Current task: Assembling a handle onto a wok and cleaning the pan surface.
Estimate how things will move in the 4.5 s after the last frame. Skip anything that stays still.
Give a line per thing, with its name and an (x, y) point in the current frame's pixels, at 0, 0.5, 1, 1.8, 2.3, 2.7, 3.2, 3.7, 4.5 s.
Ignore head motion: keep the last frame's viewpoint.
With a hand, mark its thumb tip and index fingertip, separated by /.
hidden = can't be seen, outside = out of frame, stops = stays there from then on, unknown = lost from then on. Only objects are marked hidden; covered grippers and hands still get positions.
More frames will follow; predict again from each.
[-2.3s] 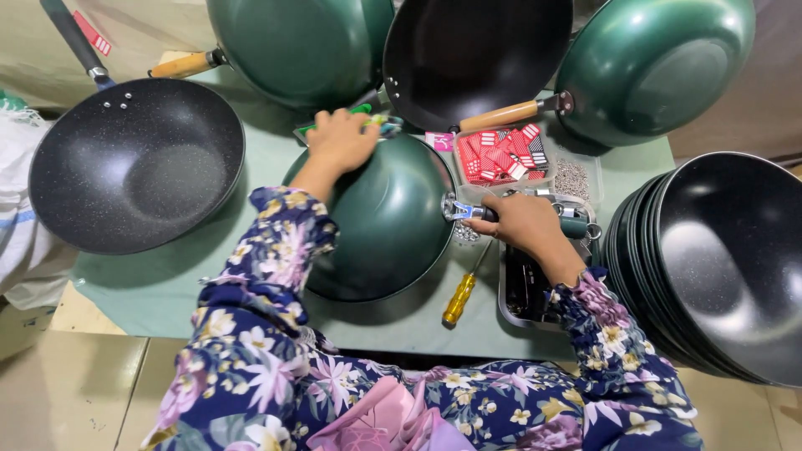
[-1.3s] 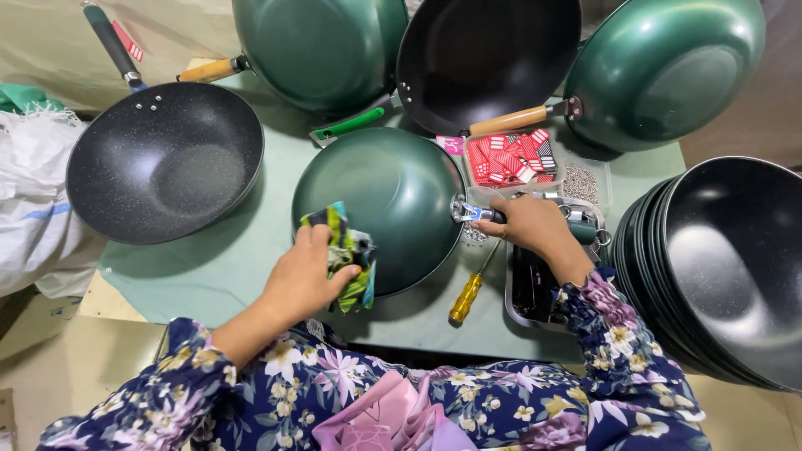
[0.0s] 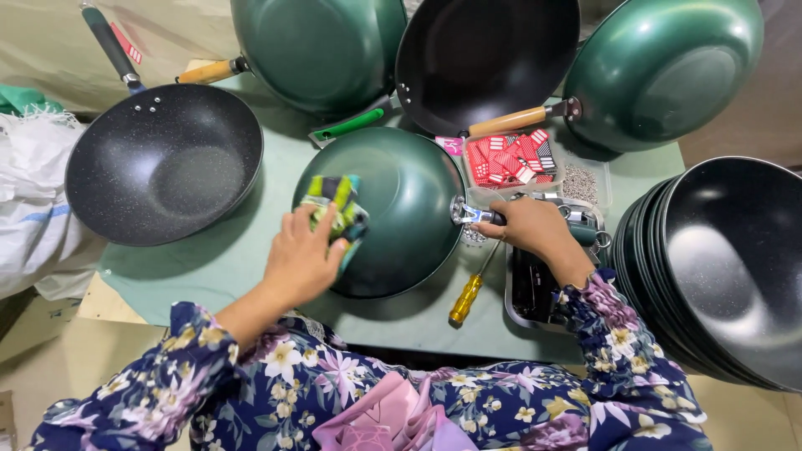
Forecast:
green and black patterned cloth: (332, 215) (436, 170) (382, 125) (307, 238) (390, 204) (436, 155) (463, 205) (410, 124) (295, 213)
left hand: (343, 243)/(331, 205) (438, 196)/(441, 167) (390, 125)/(382, 124) (319, 231)/(289, 234) (399, 249)/(391, 197) (444, 186)/(438, 160) (455, 234)/(466, 205) (418, 133)/(413, 125) (304, 206)/(282, 210)

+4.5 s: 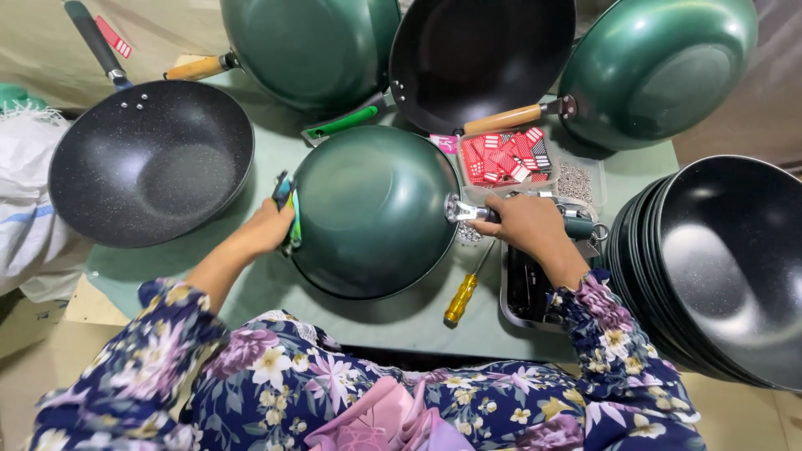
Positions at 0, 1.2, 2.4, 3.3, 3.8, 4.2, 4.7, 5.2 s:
green and black patterned cloth: (288, 213) (350, 129) (444, 148) (300, 159) (315, 259) (382, 217) (419, 133) (332, 135)
left hand: (298, 206)/(276, 210) (356, 152)/(341, 132) (442, 168)/(440, 151) (304, 169)/(288, 173) (334, 257)/(298, 254) (385, 264)/(376, 217) (418, 160)/(416, 136) (335, 149)/(320, 141)

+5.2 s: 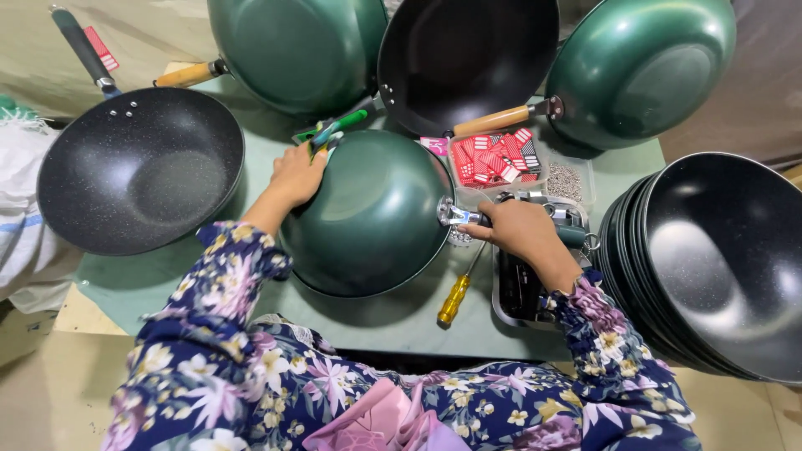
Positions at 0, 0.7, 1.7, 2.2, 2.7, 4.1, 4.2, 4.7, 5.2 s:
green and black patterned cloth: (322, 139) (315, 253) (449, 151) (381, 119) (296, 155) (427, 190) (436, 186) (452, 216) (438, 170)
left hand: (326, 153)/(311, 145) (320, 272)/(295, 255) (437, 151)/(433, 146) (370, 125)/(371, 126) (295, 162)/(291, 169) (426, 230)/(431, 189) (441, 221)/(443, 189) (445, 246)/(459, 219) (435, 191)/(436, 164)
right hand: (462, 227)/(482, 220) (459, 225)/(481, 220) (470, 226)/(489, 212) (464, 228)/(487, 216) (462, 227)/(484, 217) (473, 235)/(479, 214) (480, 231)/(480, 211) stops

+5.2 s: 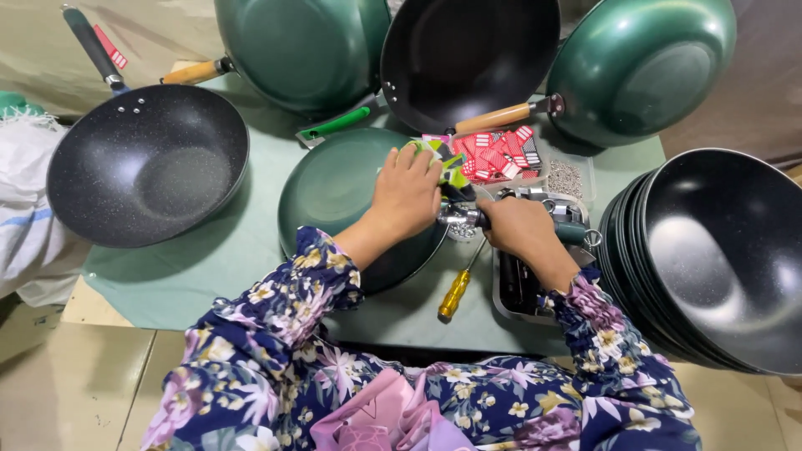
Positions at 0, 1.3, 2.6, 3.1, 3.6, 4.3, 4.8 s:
green and black patterned cloth: (441, 169) (299, 158) (365, 140) (451, 204) (439, 175) (436, 173) (461, 178)
left hand: (438, 189)/(439, 163) (292, 172)/(290, 179) (366, 167)/(361, 141) (434, 230)/(465, 204) (469, 201)/(472, 194) (454, 188)/(458, 182) (473, 182)/(486, 159)
right hand: (489, 227)/(485, 215) (492, 226)/(488, 212) (489, 225)/(485, 209) (491, 229)/(486, 209) (505, 226)/(504, 202) (603, 186)/(595, 190) (603, 180)/(596, 193)

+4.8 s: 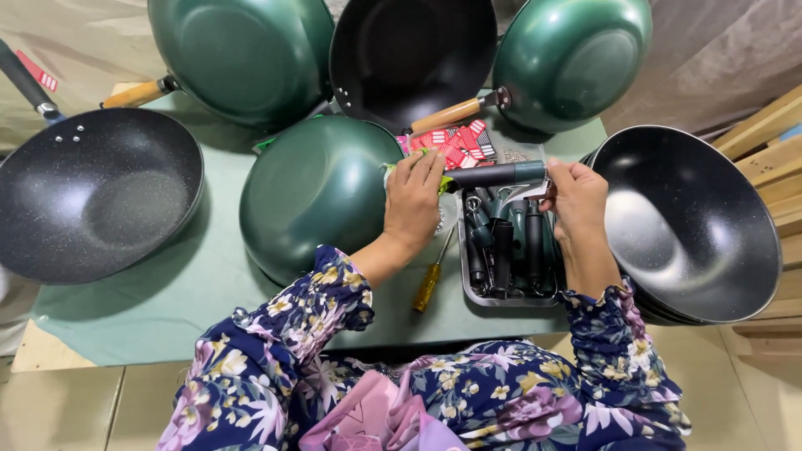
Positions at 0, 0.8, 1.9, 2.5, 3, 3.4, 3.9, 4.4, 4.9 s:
green and black patterned cloth: (420, 174) (558, 174) (473, 166) (564, 180) (440, 162) (417, 174) (409, 184) stops
left hand: (432, 178)/(441, 154) (550, 165)/(552, 151) (479, 192)/(494, 159) (562, 168)/(573, 152) (432, 175)/(453, 157) (413, 184)/(426, 165) (402, 192)/(414, 176) (400, 214)/(408, 164) (401, 190)/(400, 197)
right hand: (553, 163)/(548, 176) (579, 153)/(556, 172) (586, 155)/(547, 170) (600, 153)/(553, 165) (562, 161)/(548, 174) (554, 165)/(548, 175) stops

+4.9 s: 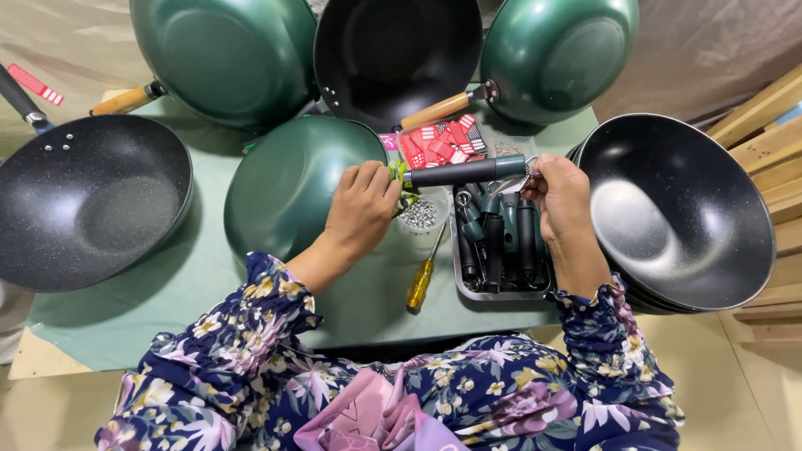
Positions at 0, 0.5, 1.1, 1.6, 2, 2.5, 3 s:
green wok with black and teal handle: (309, 202) (309, 202) (310, 204) (314, 201) (330, 201) (287, 189) (277, 183)
green and black patterned cloth: (400, 187) (399, 184) (397, 234) (413, 255) (389, 263) stops
left hand: (388, 188)/(387, 194) (385, 183)/(388, 189) (393, 232)/(388, 245) (426, 245)/(429, 235) (371, 239)/(393, 213) (291, 211)/(327, 182) (195, 220)/(220, 171)
right hand: (541, 160)/(534, 171) (540, 160)/(535, 169) (539, 161)/(536, 169) (552, 151)/(548, 161) (594, 135)/(585, 154) (574, 47)/(531, 57) (346, 169)/(351, 144)

